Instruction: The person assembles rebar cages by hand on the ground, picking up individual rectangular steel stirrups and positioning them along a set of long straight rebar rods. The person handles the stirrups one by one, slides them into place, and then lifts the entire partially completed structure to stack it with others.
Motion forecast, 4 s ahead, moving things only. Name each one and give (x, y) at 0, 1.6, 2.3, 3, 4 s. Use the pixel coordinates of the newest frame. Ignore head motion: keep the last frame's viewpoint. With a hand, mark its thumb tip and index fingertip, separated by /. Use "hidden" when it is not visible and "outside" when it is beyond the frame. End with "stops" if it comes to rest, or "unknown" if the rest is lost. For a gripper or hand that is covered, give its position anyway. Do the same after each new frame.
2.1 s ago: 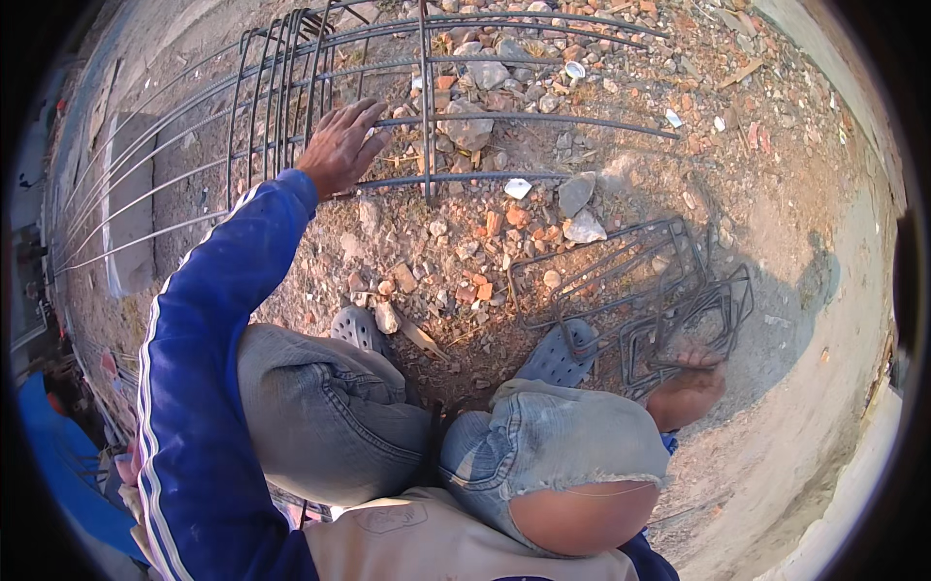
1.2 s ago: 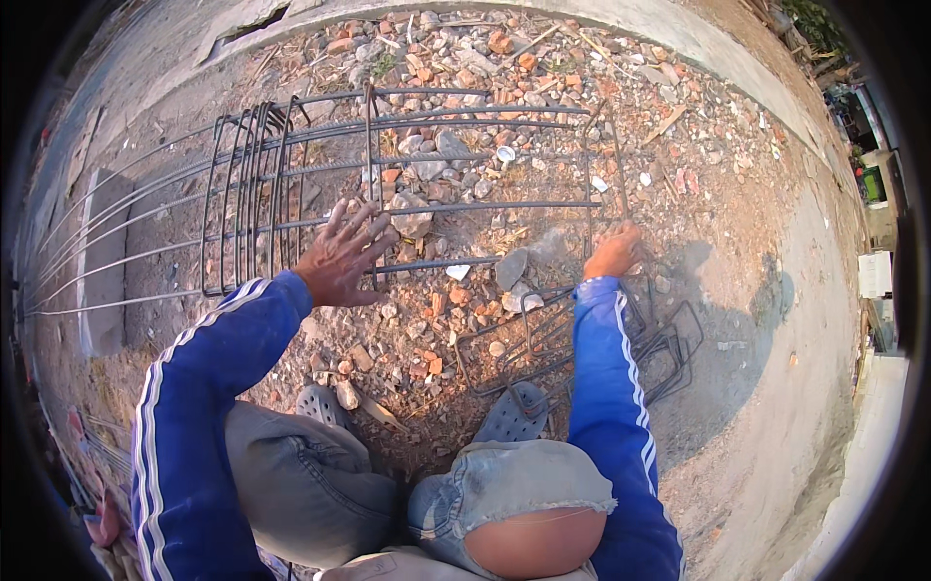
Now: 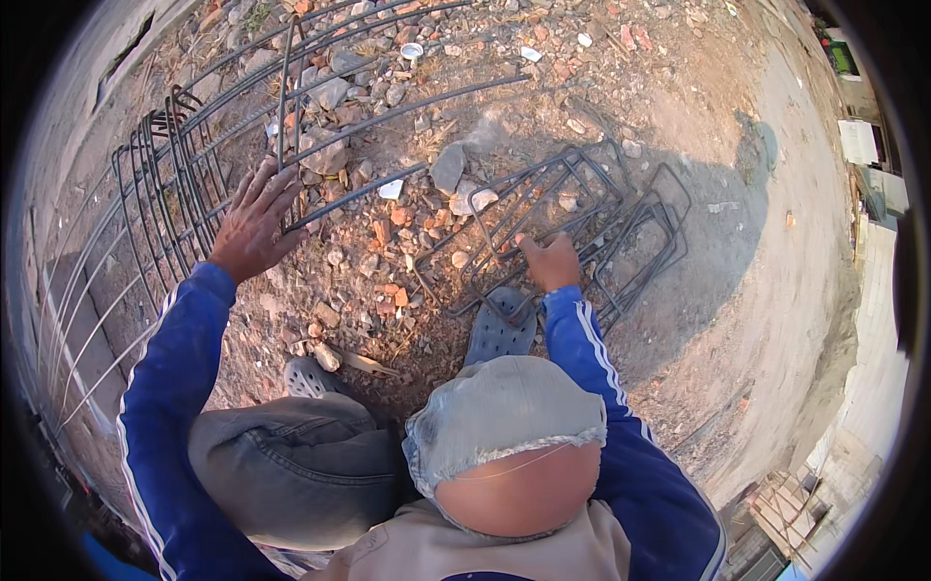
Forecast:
rectangular steel stirrup: hidden (607, 247) (599, 257) (637, 220) (604, 152)
left hand: (301, 235)/(300, 179) (319, 262)/(325, 206) (497, 335)/(499, 292) (573, 277)/(588, 190) (298, 146)/(274, 157)
right hand: (527, 241)/(547, 246) (578, 270)/(564, 274) (587, 291)/(573, 299) (696, 292)/(702, 298) (603, 136)/(590, 129)

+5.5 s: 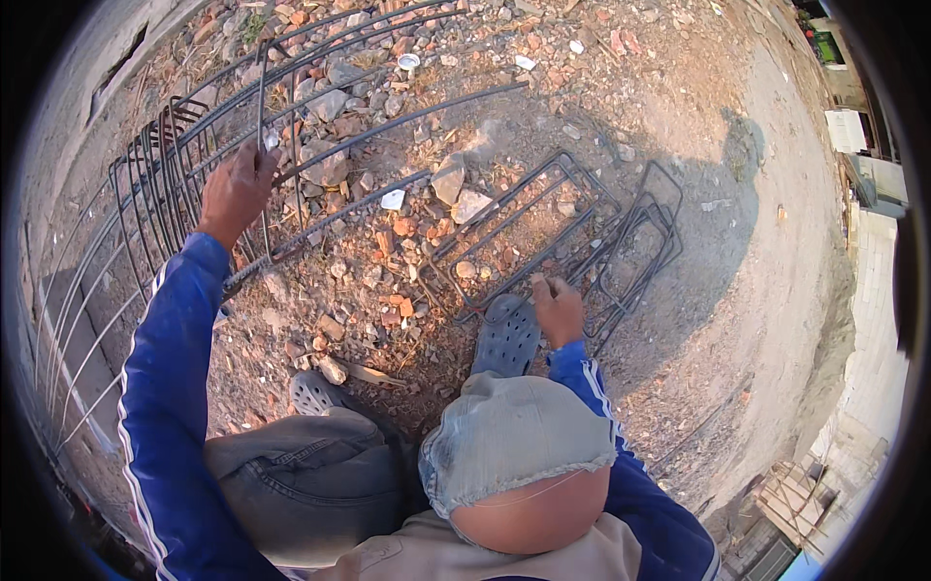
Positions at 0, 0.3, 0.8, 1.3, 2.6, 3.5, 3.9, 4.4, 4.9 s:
rectangular steel stirrup: (274, 153) (266, 148) (209, 200) (208, 187) hidden hidden hidden hidden hidden
rectangular steel stirrup: (545, 254) (548, 251) (552, 230) (541, 89) (478, 60) (291, 155) stops
rectangular steel stirrup: hidden hidden hidden hidden hidden (541, 258) (563, 234) (602, 200) (713, 237)
rectangular steel stirrup: hidden hidden hidden hidden hidden (492, 243) (492, 243) (492, 243) (538, 248)
left hand: (273, 159)/(256, 157) (253, 158)/(239, 165) (242, 166)/(236, 182) (239, 176)/(234, 188) (326, 248)/(323, 183) (310, 210)/(292, 152) (308, 221)/(288, 159) (279, 203)/(260, 150) (329, 224)/(326, 165)
right hand: (535, 272)/(542, 278) (521, 255)/(533, 273) (569, 247)/(560, 238) (575, 114)/(567, 105) (511, 98)/(514, 93) (540, 287)/(549, 304) (566, 268)/(549, 280) (610, 227)/(590, 231) (702, 287)/(679, 279)

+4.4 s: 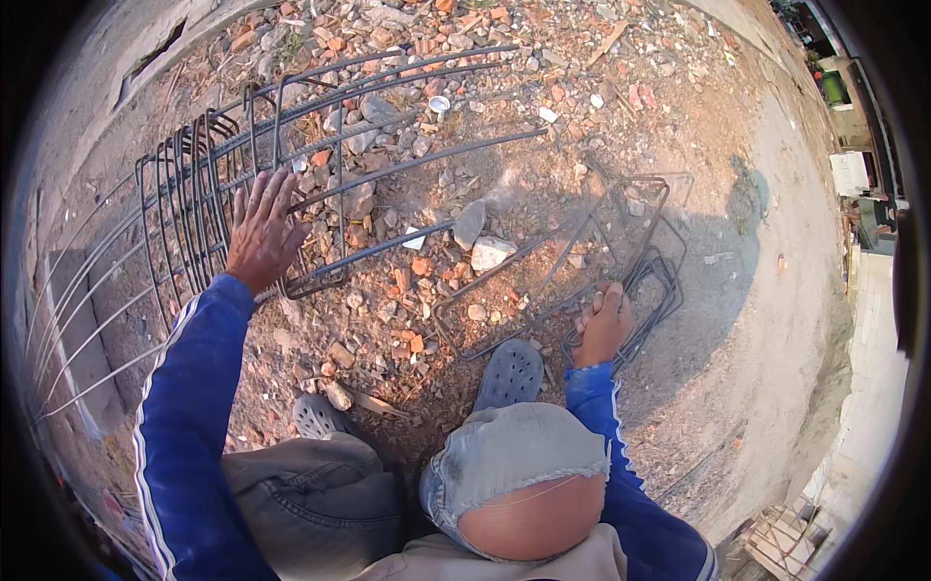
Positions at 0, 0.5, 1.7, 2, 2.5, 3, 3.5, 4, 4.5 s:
rectangular steel stirrup: (611, 254) (715, 292) (600, 257) (592, 244) (608, 252) (605, 279) (585, 310) (574, 324) (537, 308)
rectangular steel stirrup: (502, 290) (549, 297) (580, 226) (583, 229) (569, 230) (513, 205) (517, 179) (471, 162) (490, 186)
left hand: (305, 228)/(292, 175) (354, 257)/(358, 200) (581, 254)/(568, 262) (585, 257)/(574, 266) (554, 256)/(546, 258) (496, 188)/(508, 203) (458, 149)/(469, 178) (396, 115)/(418, 155) (421, 129)/(440, 171)
right hand: (617, 280)/(597, 283) (699, 339)/(678, 332) (594, 335)/(582, 345) (583, 327)/(576, 339) (642, 307)/(621, 316) (658, 344)/(643, 357) (657, 374)/(637, 386) (648, 366)/(632, 365) (633, 342)/(612, 347)

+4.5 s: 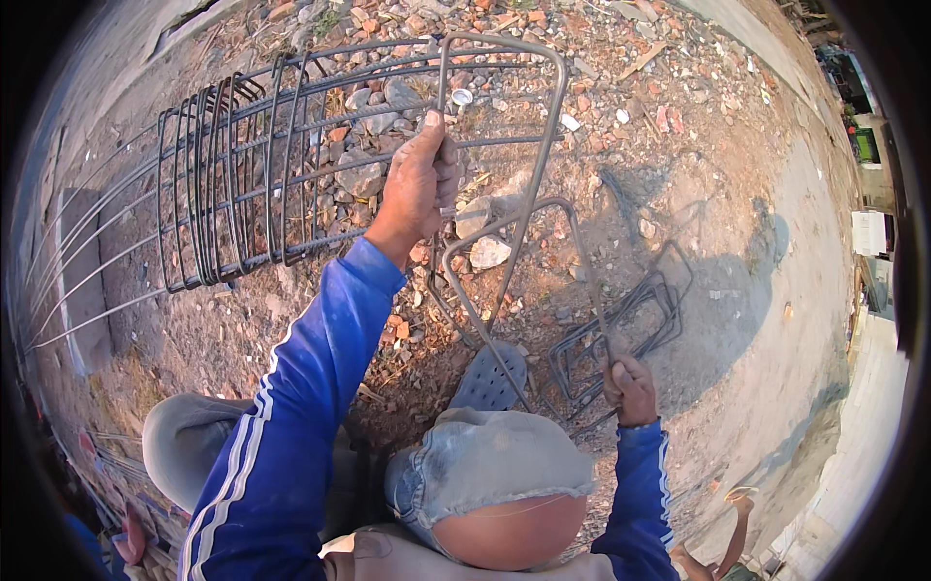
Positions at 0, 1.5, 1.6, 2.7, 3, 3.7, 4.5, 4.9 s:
rectangular steel stirrup: (527, 312) (607, 128) (579, 129) (349, 129) (304, 158) (316, 166) (328, 151) (328, 151)
rectangular steel stirrup: (495, 182) (282, 153) (282, 153) (282, 153) (282, 153) (300, 172) (262, 172) hidden
rectangular steel stirrup: hidden (505, 297) (505, 297) (505, 297) (505, 297) (525, 287) (546, 269) (593, 269)
left hand: (432, 115)/(445, 159) (411, 249)/(428, 185) (330, 203)/(330, 144) (233, 165)/(234, 172) (258, 158)/(247, 140) (330, 192)/(313, 141) (281, 190)/(270, 164) (332, 207)/(336, 159)
right hand: (619, 363)/(599, 365) (628, 156)/(624, 146) (584, 152)/(580, 144) (352, 178)/(347, 168) (419, 237)/(431, 210) (542, 313)/(540, 321) (500, 262)/(495, 265) (583, 266)/(577, 260)

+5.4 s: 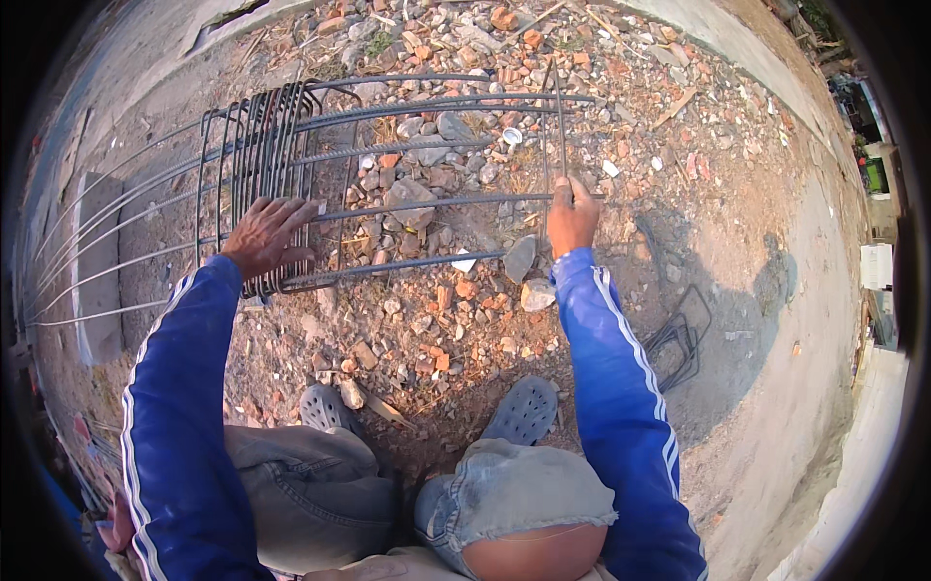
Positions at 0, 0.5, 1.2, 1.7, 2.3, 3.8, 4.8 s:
rectangular steel stirrup: (556, 160) (462, 191) (407, 195) (407, 183) (366, 196) hidden hidden
rectangular steel stirrup: hidden hidden hidden hidden (669, 352) (672, 331) (648, 289)
rebar cage of long rods and stirrups: (259, 182) (259, 182) (259, 182) (259, 182) (275, 170) (241, 185) (241, 184)
left hand: (315, 260)/(318, 204) (386, 228)/(391, 179) (398, 193)/(385, 195) (410, 232)/(407, 226) (315, 237)/(322, 224) (257, 211)/(258, 179) (272, 159)/(269, 159)
right hand: (562, 181)/(561, 179) (499, 205)/(496, 199) (503, 280)/(518, 261) (532, 238)/(562, 225) (646, 395)/(661, 397) (692, 397)/(677, 396) (668, 335)/(656, 342)

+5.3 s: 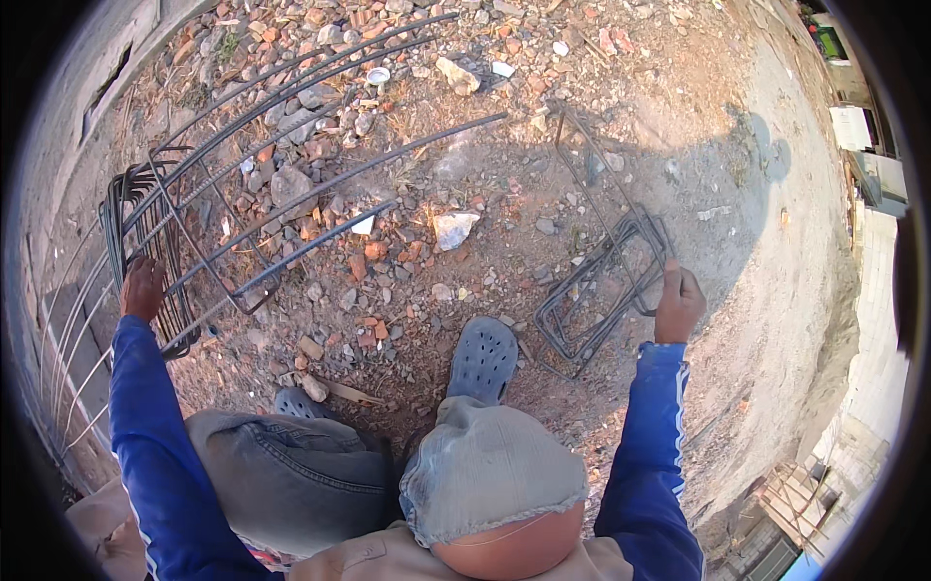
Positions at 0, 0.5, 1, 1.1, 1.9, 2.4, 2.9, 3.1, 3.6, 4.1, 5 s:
rectangular steel stirrup: (611, 203) (594, 274) (606, 259) (625, 253) (529, 55) (326, 112) (220, 206) (220, 206) (220, 206) hidden hidden
rectangular steel stirrup: (211, 232) (211, 232) (211, 232) (211, 232) (211, 232) (194, 201) (178, 246) (170, 252) (170, 228) hidden hidden
rectangular steel stirrup: hidden hidden hidden hidden hidden hidden hidden hidden (602, 276) (591, 277) (590, 221)
rebar cage of long rods and stirrups: (148, 254) (146, 247) (140, 256) (139, 252) (127, 274) stops
left hand: (157, 272)/(156, 264) (178, 247)/(177, 237) (188, 240)/(187, 231) (195, 238)/(193, 229) (154, 265)/(154, 267) (222, 240)/(213, 254) (181, 269)/(183, 276) (168, 268)/(166, 270) (206, 223)/(197, 217) (199, 270)/(171, 245) (246, 297)/(223, 257)
right hand: (672, 264)/(667, 270) (586, 257)/(597, 263) (593, 250)/(595, 257) (623, 261)/(622, 257) (548, 106)/(550, 112) (352, 158)/(359, 162) (253, 249)/(266, 228) (416, 231)/(422, 225) (585, 290)/(594, 300) (603, 300)/(614, 303) (607, 233)/(607, 227)

